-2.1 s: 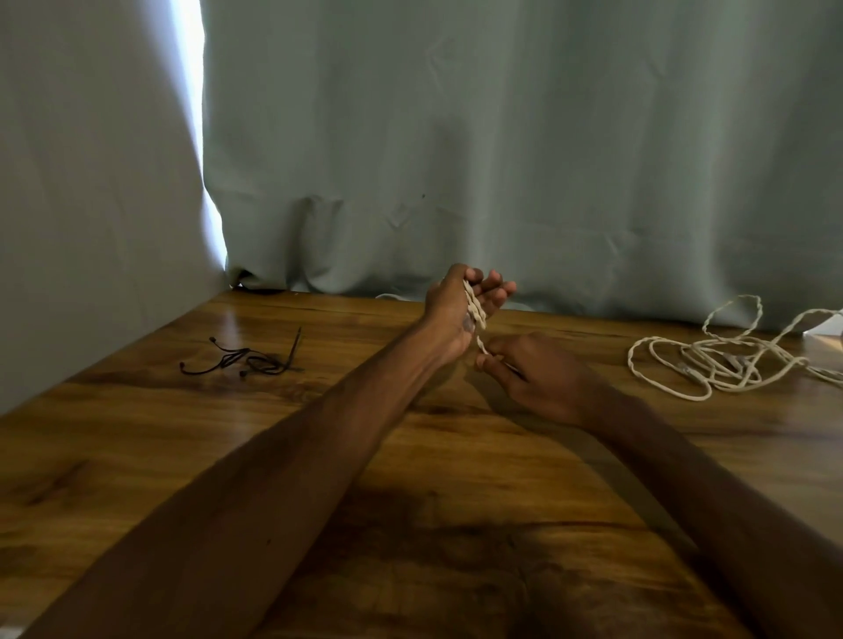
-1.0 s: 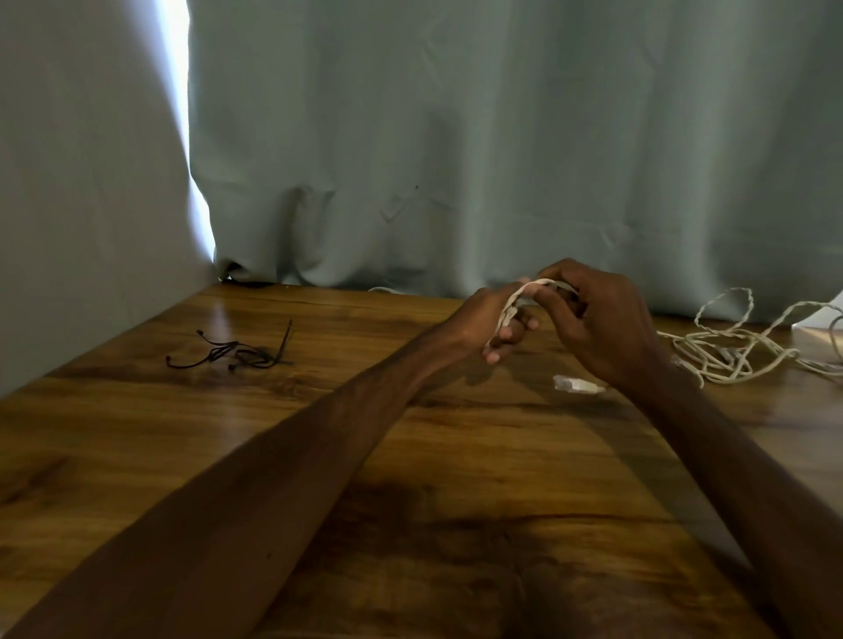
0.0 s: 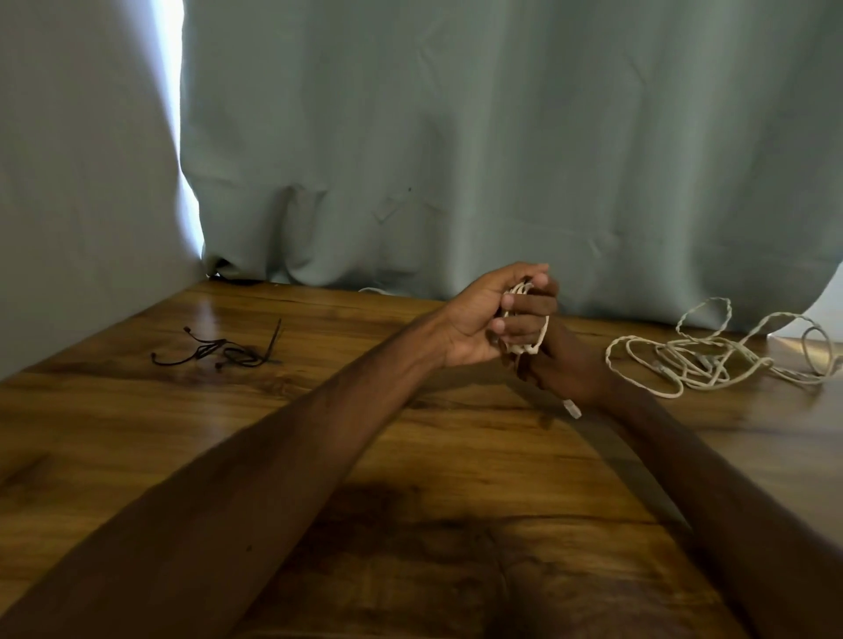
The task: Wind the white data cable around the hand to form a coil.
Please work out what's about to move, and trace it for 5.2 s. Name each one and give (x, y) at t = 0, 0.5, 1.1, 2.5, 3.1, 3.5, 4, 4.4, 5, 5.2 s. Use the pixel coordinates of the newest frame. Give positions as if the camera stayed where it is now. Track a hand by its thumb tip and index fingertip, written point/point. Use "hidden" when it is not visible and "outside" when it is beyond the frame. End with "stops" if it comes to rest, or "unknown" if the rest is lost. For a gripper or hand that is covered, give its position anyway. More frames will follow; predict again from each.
white data cable: (526, 320) (491, 314) (469, 284) (477, 343) (475, 346) (480, 347) (487, 353) stops
left hand: (549, 275)/(544, 290) (509, 270)/(544, 288) (481, 285)/(503, 308) (513, 283)/(514, 350) (514, 291)/(512, 357) (494, 279)/(508, 348) (467, 265)/(481, 311) (463, 253)/(478, 287) (485, 261)/(495, 303) (485, 287)/(484, 329)
right hand: (517, 348)/(499, 337) (470, 357)/(487, 393) (470, 349)/(466, 370) (495, 322)/(484, 322) (495, 322)/(487, 332) (493, 321)/(480, 318) (492, 312)/(479, 320) (490, 304)/(482, 329) (495, 308)/(482, 342) (495, 307)/(484, 342)

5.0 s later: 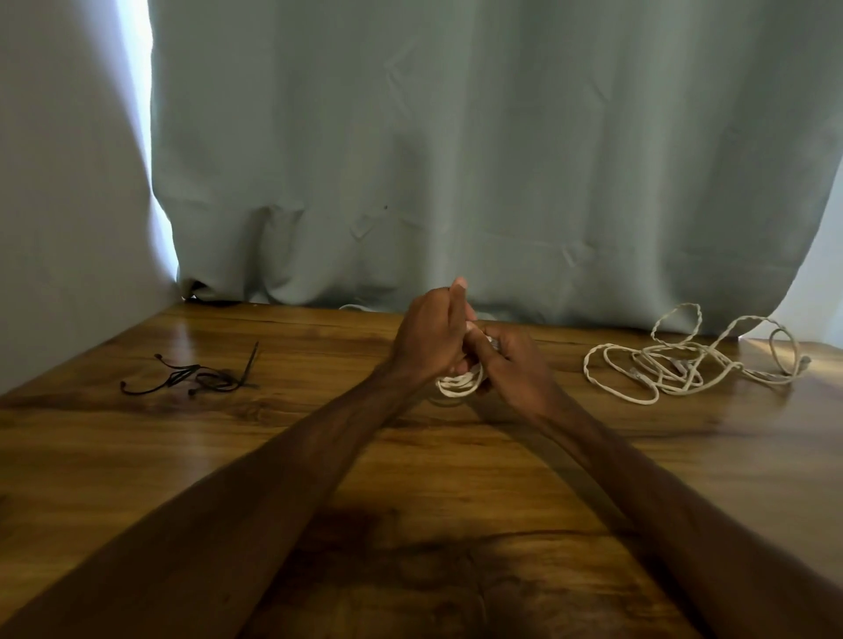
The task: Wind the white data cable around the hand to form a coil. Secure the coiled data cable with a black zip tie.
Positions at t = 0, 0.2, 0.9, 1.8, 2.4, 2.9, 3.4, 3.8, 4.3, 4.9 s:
white data cable: (462, 370) (462, 367) (439, 347) (205, 272) (209, 283) (222, 292) (232, 300) (271, 320) (345, 322) (356, 318)
black zip tie: (227, 381) (227, 381) (227, 381) (208, 385) (235, 367) (242, 355) (281, 340) (313, 333) (380, 346) (379, 322)
left hand: (458, 277)/(471, 318) (461, 303)/(461, 344) (454, 292)/(436, 326) (189, 225)/(194, 272) (192, 239)/(199, 282) (211, 250)/(211, 291) (226, 255)/(230, 298) (268, 277)/(263, 316) (340, 278)/(335, 317) (346, 275)/(346, 309)
right hand: (470, 323)/(459, 357) (471, 322)/(461, 357) (454, 305)/(434, 322) (219, 373)/(209, 379) (246, 357)/(241, 358) (261, 333)/(255, 335) (293, 333)/(289, 334) (324, 333)/(304, 333) (380, 346)/(383, 341) (388, 318)/(375, 337)

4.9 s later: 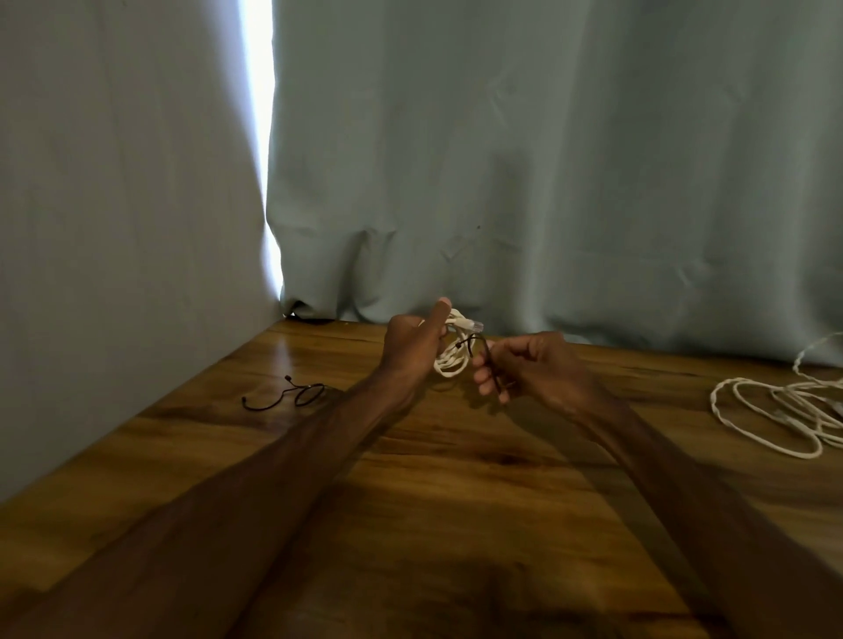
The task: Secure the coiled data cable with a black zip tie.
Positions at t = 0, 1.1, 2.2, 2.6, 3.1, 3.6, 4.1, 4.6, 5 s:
white data cable: (456, 344) (480, 339) (486, 338) (483, 335) (497, 338) (495, 340) (478, 347) (475, 359) (484, 368)
black zip tie: (483, 350) (471, 369) (476, 366) (475, 355) (485, 349) (492, 361) (472, 371) (479, 363) (488, 363)
left hand: (446, 300)/(446, 335) (451, 302)/(465, 348) (465, 312)/(479, 321) (458, 303)/(469, 312) (484, 305)/(484, 311) (491, 308)/(493, 318) (471, 306)/(471, 324) (477, 318)/(477, 330) (486, 327)/(486, 341)
right hand: (492, 346)/(477, 366) (482, 363)/(475, 388) (480, 359)/(466, 356) (478, 352)/(468, 349) (488, 355)/(480, 347) (492, 362)/(482, 354) (479, 354)/(470, 369) (491, 337)/(488, 321) (500, 331)/(492, 336)

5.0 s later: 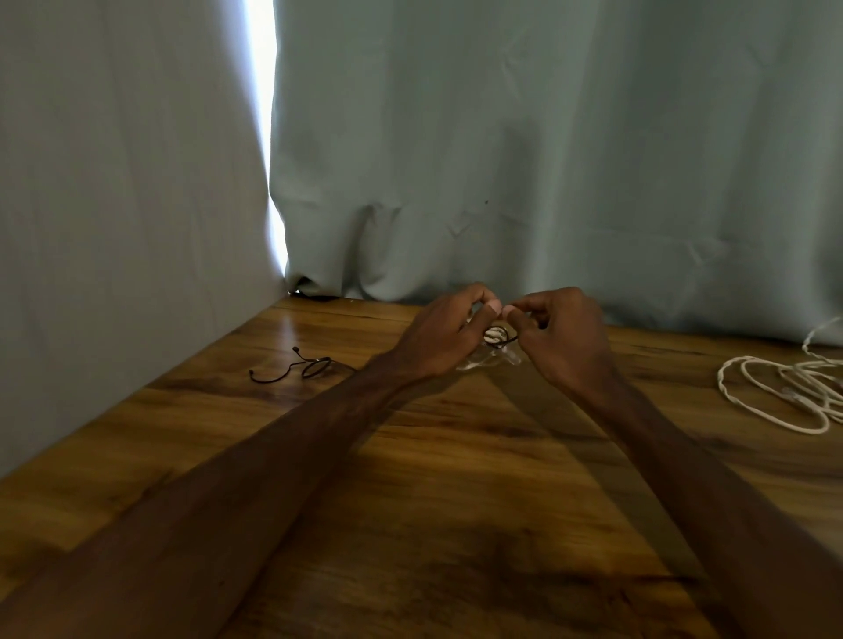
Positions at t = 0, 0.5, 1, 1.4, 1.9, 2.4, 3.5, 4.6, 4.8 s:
white data cable: (493, 343) (481, 343) (486, 350) (493, 357) (497, 357) (487, 359) (463, 355) stops
black zip tie: (498, 337) (480, 310) (491, 307) (513, 324) (504, 333) (488, 327) (460, 319) (456, 326) (451, 327)
left hand: (496, 302)/(495, 315) (476, 296)/(483, 314) (488, 299)/(496, 320) (501, 304)/(510, 326) (492, 300)/(502, 320) (483, 308)/(498, 329) (451, 307)/(448, 312) (442, 315)/(457, 325) (439, 320)/(458, 321)
right hand: (510, 305)/(502, 311) (514, 291)/(507, 300) (544, 292)/(530, 282) (521, 324)/(509, 316) (524, 334)/(505, 341) (514, 384)/(481, 362) (464, 338)/(457, 331) (467, 333)/(464, 330) (467, 344)/(461, 330)

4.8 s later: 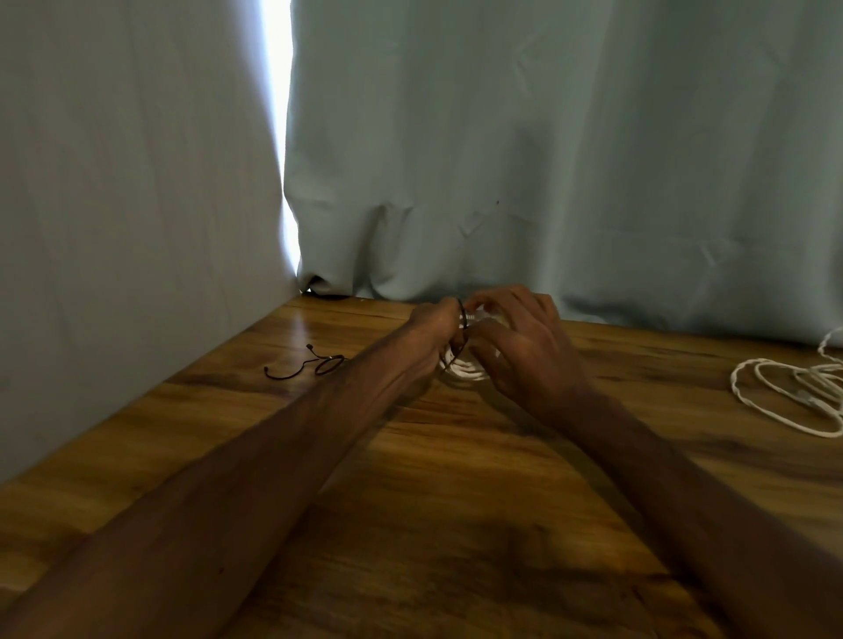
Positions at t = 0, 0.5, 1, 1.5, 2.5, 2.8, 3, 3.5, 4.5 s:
white data cable: (468, 353) (467, 354) (475, 366) (506, 362) (542, 377) (551, 376) (552, 375) (520, 359) (511, 332)
black zip tie: (462, 327) (466, 330) (471, 340) (498, 325) (534, 336) (543, 335) (543, 334) (506, 322) (500, 305)
left hand: (450, 320)/(469, 321) (461, 322)/(478, 325) (471, 324)/(480, 335) (482, 309)/(483, 342) (524, 313)/(528, 344) (536, 309)/(547, 337) (540, 307)/(557, 326) (500, 300)/(513, 326) (482, 283)/(493, 312)
right hand: (478, 344)/(472, 330) (475, 352)/(467, 344) (477, 348)/(477, 336) (501, 306)/(507, 303) (534, 313)/(542, 321) (535, 304)/(546, 309) (542, 308)/(545, 309) (522, 319)/(521, 307) (537, 311)/(542, 301)

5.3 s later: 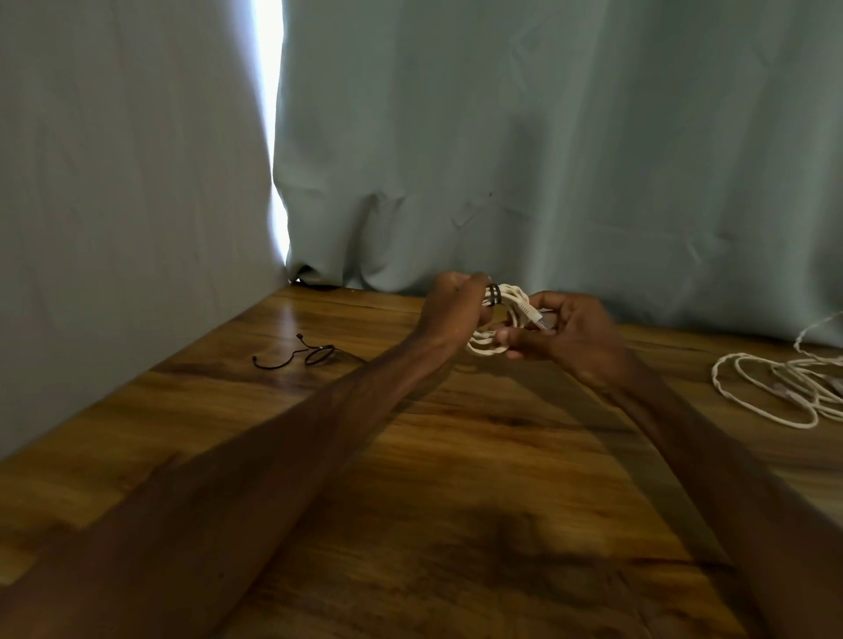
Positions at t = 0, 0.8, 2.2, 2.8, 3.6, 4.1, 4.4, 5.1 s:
white data cable: (506, 319) (507, 360) (506, 340) (494, 305) (479, 333) (487, 349) (495, 351) (508, 345)
black zip tie: (493, 294) (514, 325) (500, 308) (487, 287) (486, 310) (484, 315) (494, 315) (507, 304)
left hand: (480, 278)/(485, 304) (518, 301)/(523, 326) (489, 279)/(485, 314) (467, 266)/(468, 300) (470, 274)/(463, 307) (472, 291)/(474, 323) (478, 296)/(480, 323) (491, 286)/(488, 320)
right hand: (503, 340)/(507, 322) (534, 307)/(521, 291) (530, 293)/(523, 288) (487, 304)/(464, 310) (489, 308)/(481, 321) (505, 281)/(491, 302) (503, 304)/(503, 288) (513, 280)/(511, 275)

